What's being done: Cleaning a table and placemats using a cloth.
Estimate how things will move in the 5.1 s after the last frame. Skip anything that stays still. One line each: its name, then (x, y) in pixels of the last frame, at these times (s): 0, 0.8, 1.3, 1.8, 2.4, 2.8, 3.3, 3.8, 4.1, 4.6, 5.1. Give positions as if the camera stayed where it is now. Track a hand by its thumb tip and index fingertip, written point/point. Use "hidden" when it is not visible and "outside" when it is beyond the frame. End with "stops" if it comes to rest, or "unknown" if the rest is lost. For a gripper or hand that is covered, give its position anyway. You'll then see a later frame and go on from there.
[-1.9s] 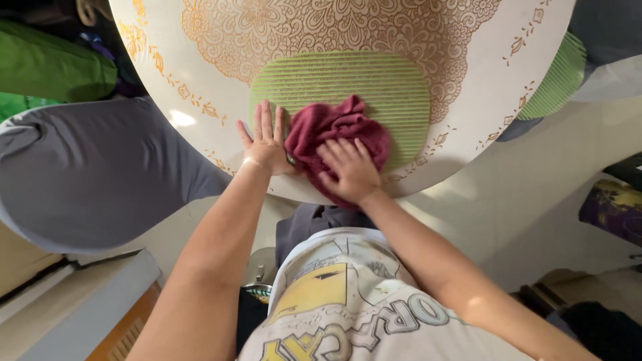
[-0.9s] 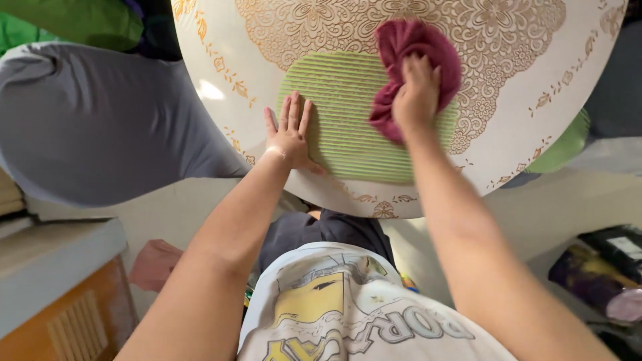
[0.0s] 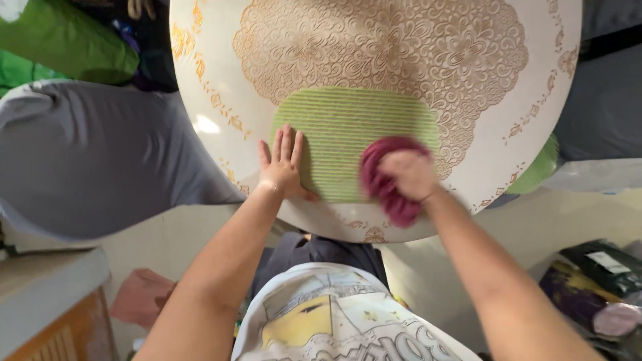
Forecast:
maroon cloth: (395, 178) (414, 178) (400, 167) (436, 149) (404, 182) (429, 185) (409, 167) (313, 150) (472, 80) (299, 190) (320, 205)
green striped oval placemat: (355, 144) (352, 146) (357, 162) (356, 152) (356, 152) (356, 152) (313, 177) (135, 268) (132, 266) (178, 208) (365, 82)
left hand: (315, 207)/(298, 135) (336, 203)/(331, 177) (337, 185)/(343, 137) (339, 190)/(338, 134) (337, 186)/(331, 128) (330, 190)/(317, 136) (269, 206)/(275, 186) (45, 353)/(50, 321) outside/(39, 347) (79, 242)/(81, 232) (214, 83)/(222, 62)
right hand: (395, 170)/(383, 167) (438, 180)/(431, 166) (412, 174)/(409, 159) (407, 164)/(417, 169) (378, 187)/(393, 185) (417, 187)/(421, 189) (385, 172)/(402, 171) (309, 166)/(300, 157) (458, 75)/(470, 67) (314, 190)/(325, 168) (489, 126)/(507, 99)

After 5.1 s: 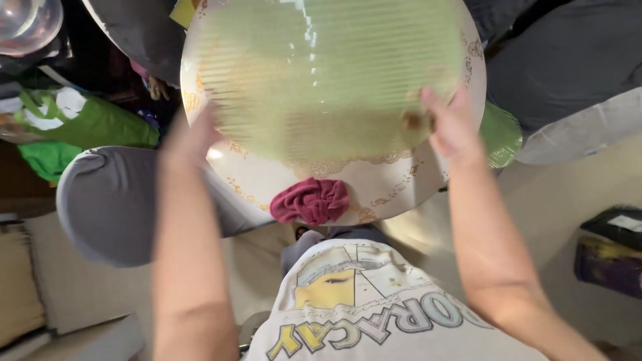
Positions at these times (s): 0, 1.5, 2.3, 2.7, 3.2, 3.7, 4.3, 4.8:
maroon cloth: (310, 202) (310, 202) (310, 202) (310, 202) (310, 202) (322, 192) (420, 152) (367, 187)
green striped oval placemat: (326, 75) (347, 85) (347, 82) (348, 82) (334, 113) stops
left hand: (216, 98)/(219, 87) (284, 108)/(275, 111) (286, 105)/(276, 108) (319, 108)/(303, 81) (331, 123)/(313, 94) (288, 173)/(267, 149) (245, 253)/(230, 236) (263, 243)/(259, 228)
right hand: (424, 89)/(434, 69) (410, 79)/(413, 80) (409, 76)/(417, 80) (371, 90)/(381, 71) (377, 106)/(382, 83) (301, 195)/(300, 179) (399, 139)/(415, 128) (355, 208)/(353, 198)

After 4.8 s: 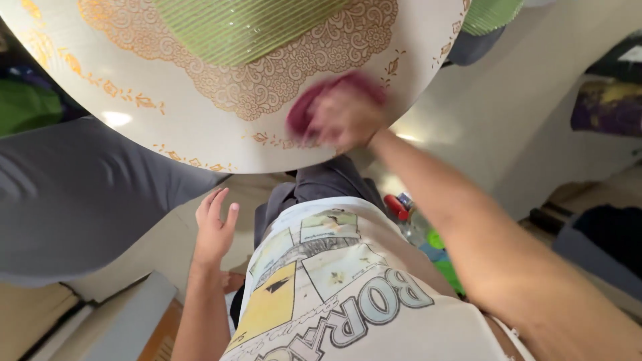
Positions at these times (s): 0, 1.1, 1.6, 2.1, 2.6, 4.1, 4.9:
maroon cloth: (333, 103) outside (513, 53) outside (602, 122) outside (437, 42)
green striped oval placemat: (492, 14) (492, 14) (492, 14) (492, 14) outside (281, 99) (302, 72)
left hand: (235, 206)/(226, 190) (287, 136)/(288, 125) (438, 119)/(438, 122) (448, 52)/(458, 11) (448, 40)/(453, 30) (202, 123)/(196, 100) (272, 89)/(254, 80)
right hand: (324, 136)/(317, 125) outside (538, 70)/(511, 60) outside (635, 119)/(606, 106) outside outside/(428, 4)

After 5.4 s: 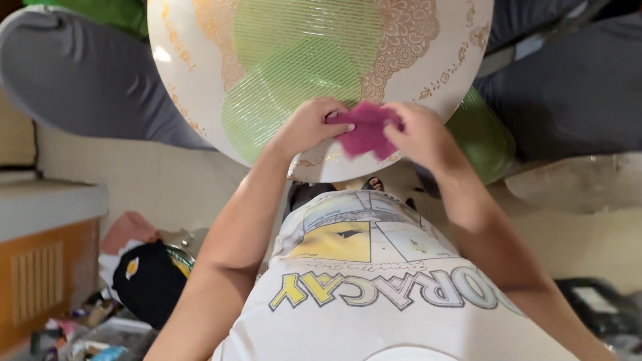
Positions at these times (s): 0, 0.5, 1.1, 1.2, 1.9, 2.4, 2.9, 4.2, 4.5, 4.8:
maroon cloth: (366, 129) (353, 37) (340, 98) (347, 102) (399, 71) (359, 104) (369, 120) (395, 64) (330, 132) (394, 73)
right hand: (385, 126)/(374, 117) (430, 37)/(422, 31) (338, 116)/(357, 97) (334, 89)/(367, 75) (373, 86)/(377, 56) (336, 125)/(340, 100) (348, 141)/(352, 114) (367, 80)/(380, 48) (311, 144)/(312, 126) (367, 74)/(382, 48)

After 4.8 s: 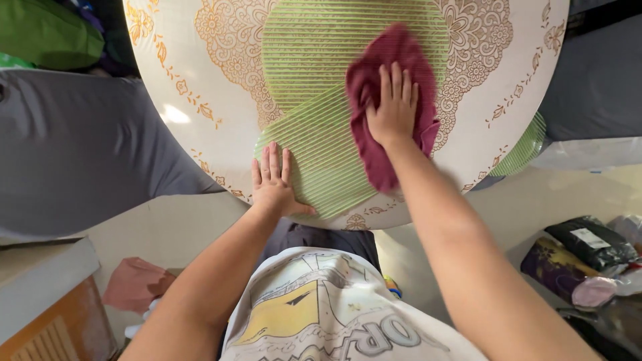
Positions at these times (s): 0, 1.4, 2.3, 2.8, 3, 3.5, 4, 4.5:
maroon cloth: (392, 105) (411, 139) (360, 183) (404, 140) (387, 145) (396, 136) (351, 162) (325, 154)
left hand: (314, 218)/(283, 150) (312, 214)/(281, 145) (304, 208)/(277, 146) (309, 217)/(278, 147) (308, 218)/(278, 147) (304, 220)/(276, 151) stops
right hand: (362, 108)/(375, 78) (400, 126)/(404, 122) (332, 177)/(339, 182) (399, 114)/(404, 128) (359, 137)/(362, 148) (388, 114)/(391, 126) (330, 155)/(343, 153) (298, 157)/(293, 133)

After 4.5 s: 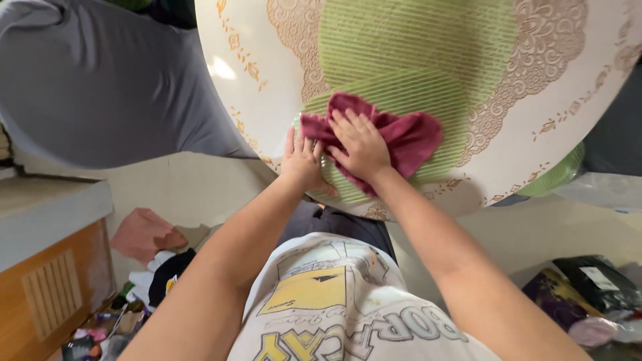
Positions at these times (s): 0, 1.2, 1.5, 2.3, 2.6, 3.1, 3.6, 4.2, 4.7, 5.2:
maroon cloth: (373, 138) (410, 183) (452, 159) (467, 172) (504, 206) (492, 227) (481, 219) (469, 214) (439, 175) (456, 160)
green striped oval placemat: (386, 136) (386, 136) (386, 136) (385, 149) (401, 156) (408, 164) (429, 77) (393, 150) (393, 161) (393, 161)
left hand: (335, 201)/(321, 135) (332, 197)/(322, 126) (340, 200)/(323, 124) (344, 162)/(329, 124) (366, 132)/(350, 101) (378, 135)/(362, 106) (384, 119)/(391, 82) (349, 167)/(342, 133) (354, 194)/(337, 137) (353, 210)/(331, 137)
right hand: (344, 137)/(346, 111) (388, 194)/(379, 180) (436, 138)/(451, 125) (510, 168)/(494, 149) (543, 199)/(527, 178) (535, 227)/(521, 206) (519, 219)/(507, 199) (504, 206)/(488, 188) (452, 189)/(445, 169) (438, 143)/(482, 136)

